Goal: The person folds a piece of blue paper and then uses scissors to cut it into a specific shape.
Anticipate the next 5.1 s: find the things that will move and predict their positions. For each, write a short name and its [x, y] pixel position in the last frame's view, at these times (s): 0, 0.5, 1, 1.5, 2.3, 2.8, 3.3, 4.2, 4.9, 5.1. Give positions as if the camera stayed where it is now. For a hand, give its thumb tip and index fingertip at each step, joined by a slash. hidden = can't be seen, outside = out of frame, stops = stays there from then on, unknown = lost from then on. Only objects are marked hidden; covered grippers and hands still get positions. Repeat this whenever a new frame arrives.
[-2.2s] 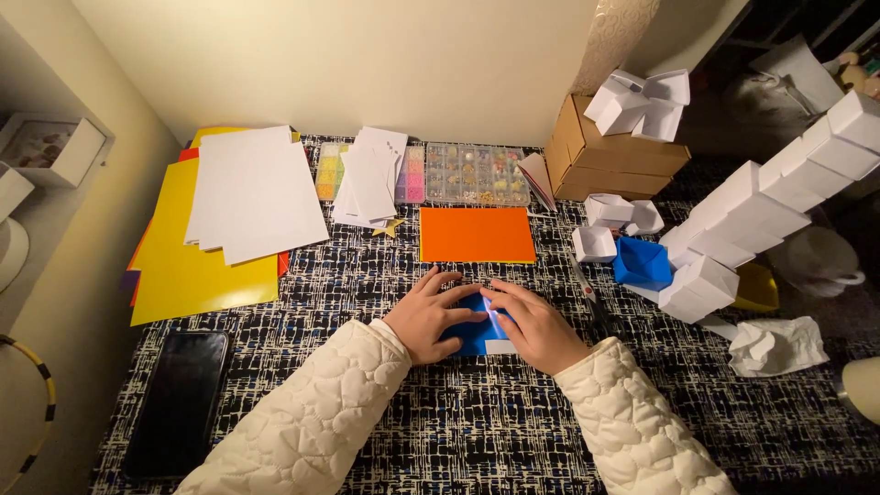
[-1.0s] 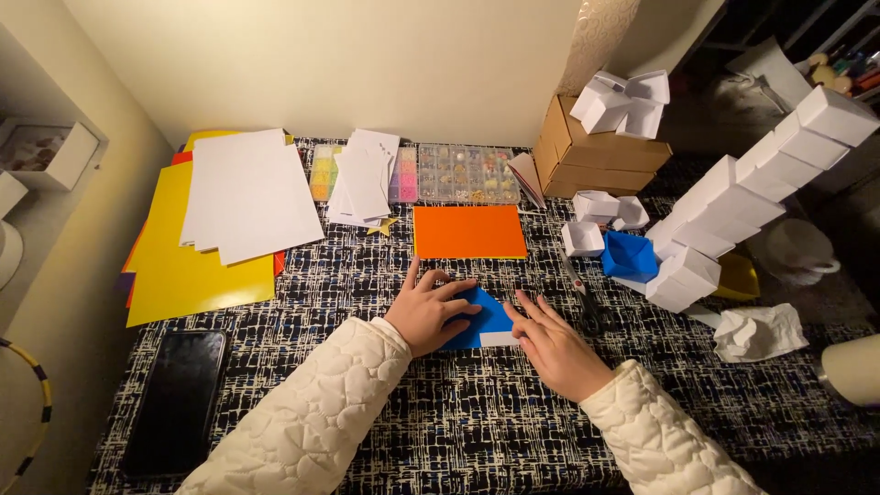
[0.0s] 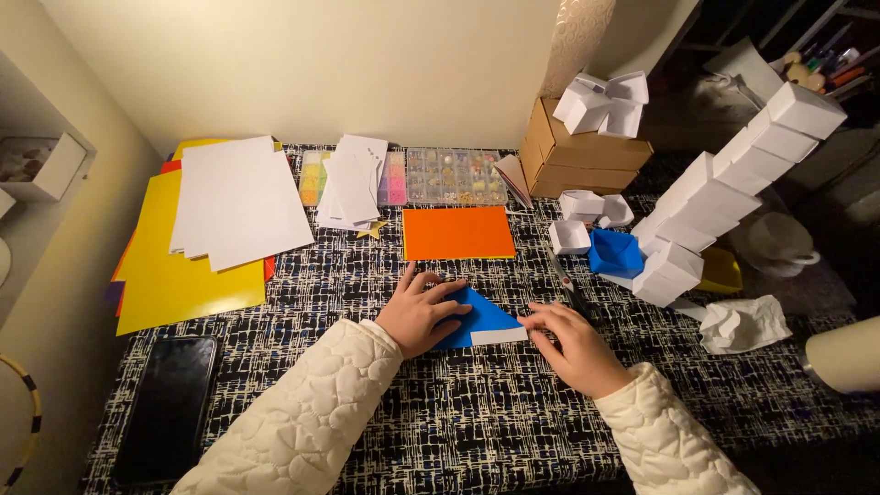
folded blue paper sheet: [473, 320] [466, 320] [457, 324] [457, 331] [459, 336] [456, 339] [455, 331] [452, 311] [466, 284] [465, 283]
left hand: [460, 322]/[467, 311] [461, 318]/[466, 302] [456, 291]/[452, 273] [453, 295]/[452, 298] [460, 296]/[457, 299] [462, 299]/[460, 301] [453, 288]/[453, 295] [429, 267]/[427, 286] [456, 285]/[451, 282] [452, 284]/[448, 281]
right hand: [536, 332]/[525, 328] [481, 297]/[483, 293] [474, 305]/[475, 292] [476, 303]/[475, 301] [470, 306]/[470, 306] [469, 307]/[469, 306] [476, 300]/[478, 304] [496, 287]/[499, 292] [517, 262]/[515, 264] [514, 262]/[510, 260]

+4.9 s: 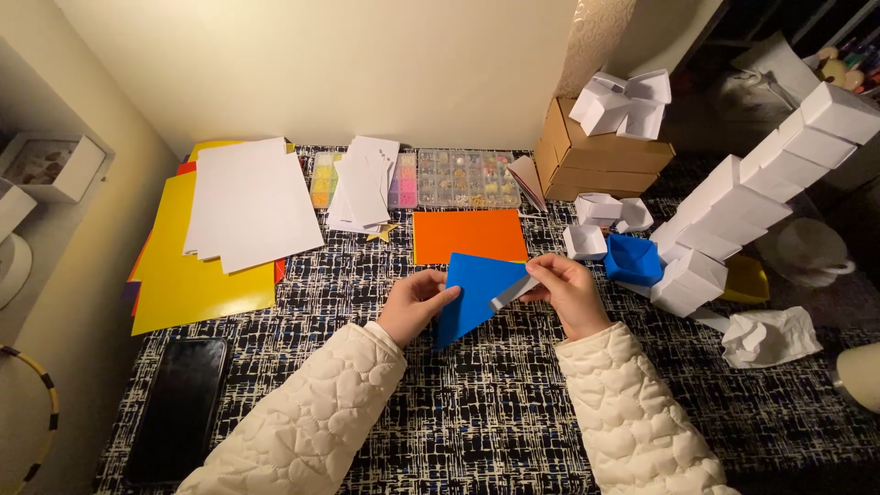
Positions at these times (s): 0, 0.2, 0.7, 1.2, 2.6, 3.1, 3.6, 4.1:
folded blue paper sheet: [476, 289] [474, 288] [478, 292] [488, 318] stops
left hand: [465, 289]/[460, 286] [461, 289]/[457, 284] [461, 292]/[459, 287] [457, 347]/[481, 319] [442, 334]/[439, 334] [450, 336]/[437, 334] stops
right hand: [528, 266]/[526, 268] [525, 267]/[521, 264] [521, 282]/[518, 276] [503, 348]/[500, 347] [490, 358]/[488, 355] [492, 348]/[489, 347] [496, 322]/[499, 284] [488, 326]/[483, 301]

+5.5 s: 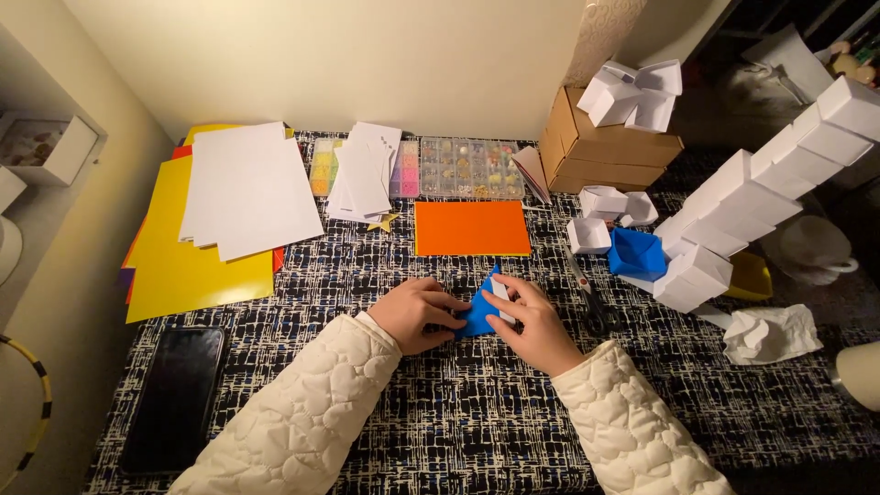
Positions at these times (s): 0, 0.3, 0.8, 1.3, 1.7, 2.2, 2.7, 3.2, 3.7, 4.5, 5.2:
folded blue paper sheet: [483, 308] [483, 308] [482, 309] [484, 308] [485, 309] [486, 310] [488, 307] [488, 308] [485, 306] [499, 347] [491, 347]
left hand: [455, 333]/[461, 326] [454, 334]/[463, 327] [457, 336]/[462, 327] [459, 332]/[460, 328] [457, 334]/[465, 324] [457, 334]/[467, 327] [456, 335]/[468, 326] [457, 334]/[468, 326] [470, 346]/[474, 316] [474, 305]/[478, 323] [470, 293]/[463, 301]
right hand: [491, 316]/[482, 293] [492, 315]/[482, 292] [491, 316]/[482, 293] [491, 316]/[478, 293] [491, 317]/[480, 293] [482, 338]/[474, 336] [501, 341]/[490, 337] [526, 337]/[514, 335] [505, 321]/[499, 318] [513, 320]/[510, 336] [502, 326]/[500, 329]

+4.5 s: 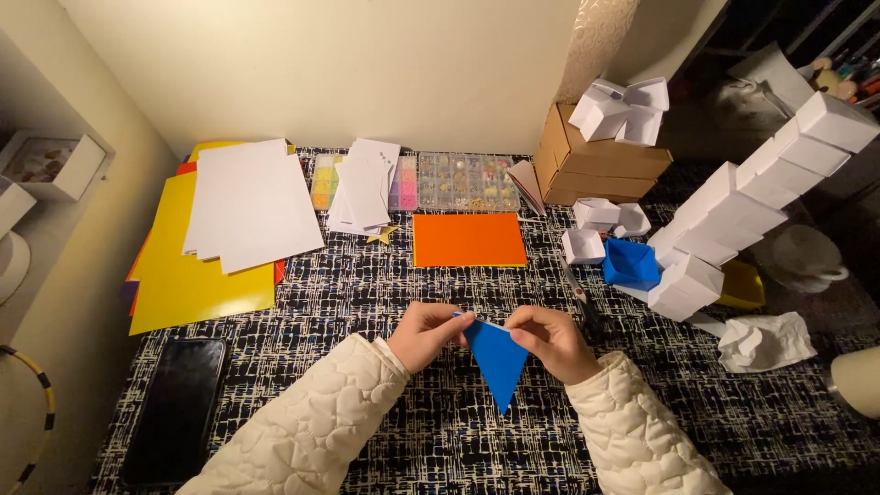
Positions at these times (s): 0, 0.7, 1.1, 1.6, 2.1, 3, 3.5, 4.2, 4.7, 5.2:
folded blue paper sheet: [496, 355] [489, 355] [480, 363] [490, 338] [492, 339] [488, 344] [484, 333] [480, 326] [465, 298] [458, 286]
left hand: [471, 313]/[476, 332] [467, 302]/[461, 310] [467, 304]/[458, 313] [482, 321]/[468, 319] [477, 319]/[468, 300] [480, 320]/[472, 308] [468, 314]/[468, 299] [474, 314]/[480, 294] [463, 305]/[461, 269] [457, 298]/[444, 255]
right hand: [509, 328]/[506, 343] [499, 334]/[497, 338] [495, 349]/[493, 349] [508, 327]/[505, 332] [513, 321]/[490, 314] [503, 347]/[488, 317] [524, 324]/[515, 292] [525, 312]/[523, 297] [586, 320]/[602, 324] [589, 327]/[596, 326]

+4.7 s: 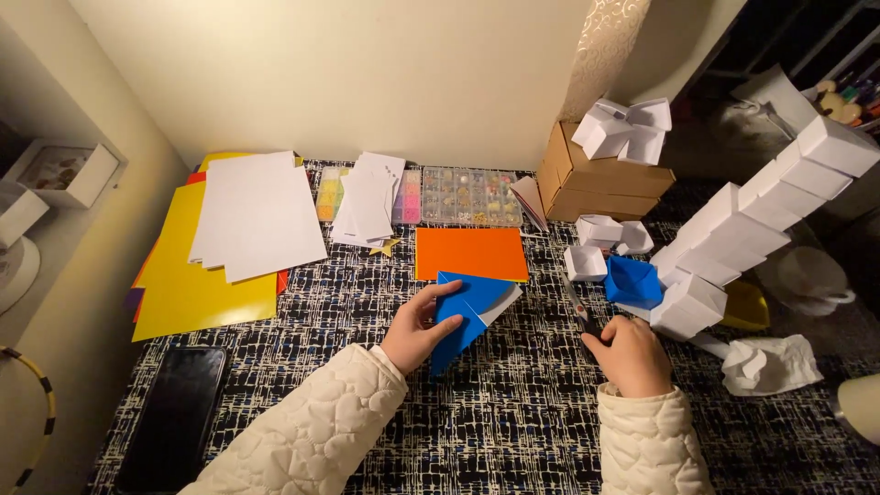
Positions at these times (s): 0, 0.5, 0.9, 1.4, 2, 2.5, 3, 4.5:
folded blue paper sheet: [466, 312] [459, 300] [454, 296] [451, 293] [463, 304] stops
black-handled scissors: [583, 315] [577, 315] [579, 311] [532, 365] [503, 342] stops
left hand: [464, 320]/[463, 283] [457, 312]/[446, 269] [452, 307]/[436, 264] [441, 301]/[425, 261] [457, 317]/[442, 268] [461, 320]/[442, 270] stops
right hand: [588, 338]/[604, 342] [591, 344]/[599, 343] [578, 324]/[572, 328] [546, 390]/[558, 404] [525, 375]/[521, 390] [507, 376]/[514, 386] stops

